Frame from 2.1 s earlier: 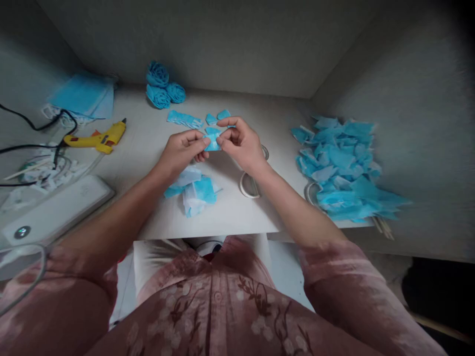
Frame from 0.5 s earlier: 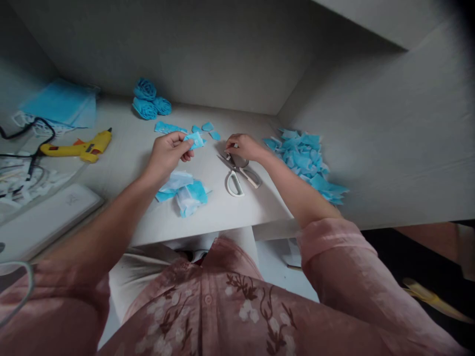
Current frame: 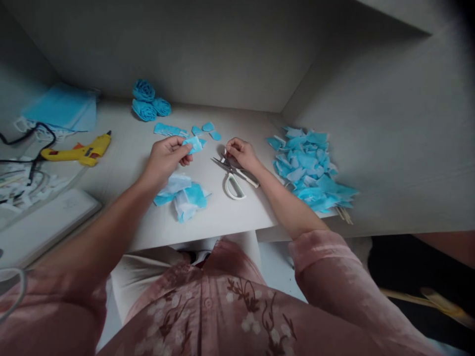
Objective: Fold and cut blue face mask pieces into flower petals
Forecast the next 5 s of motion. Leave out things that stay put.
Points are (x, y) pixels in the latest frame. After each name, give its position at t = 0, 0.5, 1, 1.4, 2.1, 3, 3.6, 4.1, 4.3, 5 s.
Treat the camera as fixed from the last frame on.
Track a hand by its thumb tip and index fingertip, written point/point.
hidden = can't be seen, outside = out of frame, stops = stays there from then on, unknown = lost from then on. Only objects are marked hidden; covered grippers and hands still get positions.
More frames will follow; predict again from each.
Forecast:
folded blue mask petal: (194, 145) (197, 148) (194, 145) (194, 148) (195, 149) stops
left hand: (193, 146)/(190, 151) (198, 149)/(193, 153) (197, 150)/(192, 152) (197, 151)/(194, 154) (203, 158)/(196, 159) (197, 148)/(193, 154) (205, 158)/(194, 163) (198, 151)/(194, 155) stops
right hand: (224, 147)/(227, 150) (215, 144)/(217, 147) (197, 150)/(201, 152) (197, 149)/(201, 151) (201, 153)/(203, 153) (201, 151)/(199, 134) (203, 146)/(198, 139) (216, 138)/(208, 136) (227, 150)/(221, 152) (225, 161)/(219, 165)

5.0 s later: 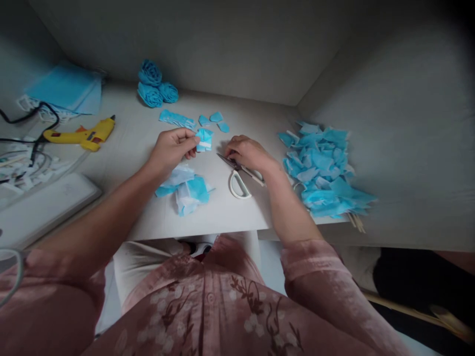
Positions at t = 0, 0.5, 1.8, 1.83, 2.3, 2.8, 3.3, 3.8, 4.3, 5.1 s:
left hand: (201, 139)/(197, 146) (202, 140)/(198, 145) (200, 138)/(198, 142) (200, 138)/(199, 142) (201, 140)/(199, 143) (207, 140)/(201, 144) (200, 135)/(197, 140) (202, 138)/(200, 142) (204, 135)/(201, 137) (195, 124)/(201, 133)
right hand: (232, 155)/(225, 159) (231, 147)/(228, 150) (211, 138)/(213, 142) (211, 138)/(213, 142) (210, 137)/(214, 141) (206, 142)/(210, 140) (203, 143)/(205, 119) (203, 146)/(210, 151) (205, 147)/(212, 152) (207, 143)/(202, 129)

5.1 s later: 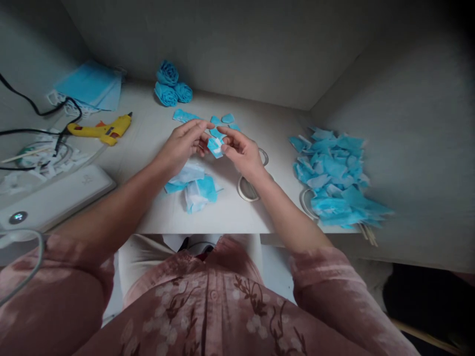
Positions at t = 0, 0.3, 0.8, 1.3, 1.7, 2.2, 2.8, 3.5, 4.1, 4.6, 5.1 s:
folded blue mask petal: (216, 144) (219, 139) (221, 145) (225, 138) (247, 127) (240, 133) stops
white-handled scissors: (249, 184) (249, 184) (249, 184) (249, 184) (249, 184) (249, 184) (249, 184) (249, 184) (255, 170) (288, 160) hidden
thin white tape roll: (258, 157) (258, 157) (258, 157) (258, 157) (258, 157) (258, 157) (258, 157) (258, 157) (258, 157) (258, 157) (262, 147)
left hand: (209, 124)/(213, 133) (218, 148)/(208, 151) (216, 151)/(211, 152) (207, 135)/(204, 139) (184, 122)/(189, 128) (180, 113)/(188, 125) (181, 114)/(188, 127) (186, 109)/(190, 127) (185, 113)/(192, 126) (243, 118)/(243, 126) (248, 148)/(252, 153)
right hand: (219, 143)/(214, 129) (225, 138)/(219, 126) (226, 138)/(222, 126) (236, 131)/(233, 120) (255, 125)/(258, 117) (249, 129)/(249, 126) (264, 127)/(256, 124) (264, 166)/(252, 165) (253, 178)/(251, 169) (261, 175)/(263, 163) (347, 213)/(312, 187)

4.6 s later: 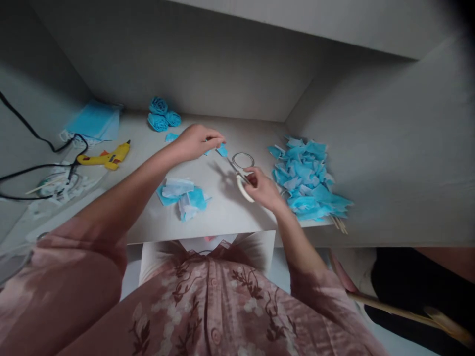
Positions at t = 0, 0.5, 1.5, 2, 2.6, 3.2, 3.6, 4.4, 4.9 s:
white-handled scissors: (241, 176) (295, 201) (209, 191) (200, 183) (193, 184) (187, 191) (201, 187) stops
thin white tape roll: (243, 161) (244, 158) (196, 152) (201, 160) (202, 161) (189, 154) (191, 156) (197, 159) (200, 160)
left hand: (220, 140)/(222, 145) (233, 160)/(237, 164) (187, 152)/(195, 160) (193, 167)/(198, 172) (193, 170)/(195, 172) (186, 158)/(189, 167) (183, 156)/(191, 168) (190, 167)/(196, 175) (193, 168)/(195, 179)
right hand: (242, 183)/(244, 172) (300, 208)/(279, 190) (219, 190)/(204, 194) (209, 180)/(195, 185) (204, 183)/(190, 189) (193, 215)/(188, 197) (211, 196)/(201, 193) (211, 182)/(197, 189) (212, 184)/(198, 191)

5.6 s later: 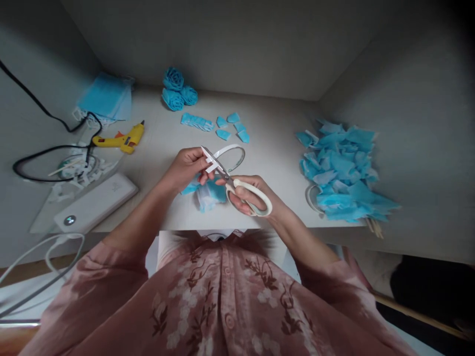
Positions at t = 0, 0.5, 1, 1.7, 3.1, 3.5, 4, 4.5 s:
white-handled scissors: (230, 182) (228, 182) (231, 191) (246, 155) (238, 164) (243, 153) (240, 156) (240, 151)
thin white tape roll: (229, 159) (223, 149) (215, 152) (205, 136) (200, 128) (185, 136) (222, 137) (213, 127)
left hand: (219, 159)/(210, 168) (217, 154)/(215, 166) (211, 156)/(215, 171) (205, 151)/(211, 137) (193, 134)/(204, 129) (204, 143)/(207, 127) (225, 132)/(227, 131) (212, 129)/(209, 136)
right hand: (234, 189)/(218, 188) (231, 193)/(213, 188) (228, 203)/(217, 197) (263, 155)/(231, 163) (253, 164)/(222, 174) (248, 160)/(229, 155) (242, 164)/(226, 159) (230, 164)/(233, 150)

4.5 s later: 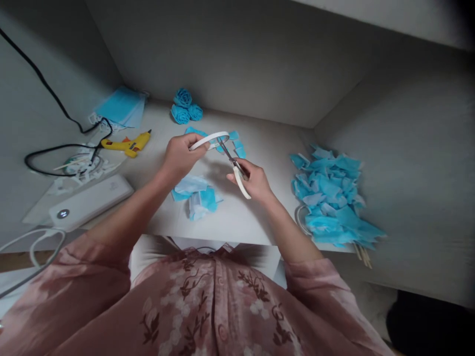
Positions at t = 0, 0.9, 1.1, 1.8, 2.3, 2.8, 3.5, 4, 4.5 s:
white-handled scissors: (235, 165) (238, 163) (238, 162) (245, 158) (247, 166) (238, 172) (232, 177) stops
thin white tape roll: (210, 141) (218, 144) (219, 143) (225, 147) (214, 140) (213, 139) (226, 151) stops
left hand: (209, 144)/(206, 150) (233, 155)/(227, 158) (233, 154)/(227, 157) (234, 158)/(226, 145) (207, 151)/(213, 146) (209, 144)/(212, 146) (216, 157)/(216, 168) (216, 163)/(219, 169) (214, 163)/(218, 170)
right hand: (223, 176)/(228, 164) (240, 170)/(230, 169) (240, 170)/(231, 170) (248, 166)/(234, 161) (259, 166)/(231, 171) (252, 172)/(224, 178) (241, 177)/(218, 184) stops

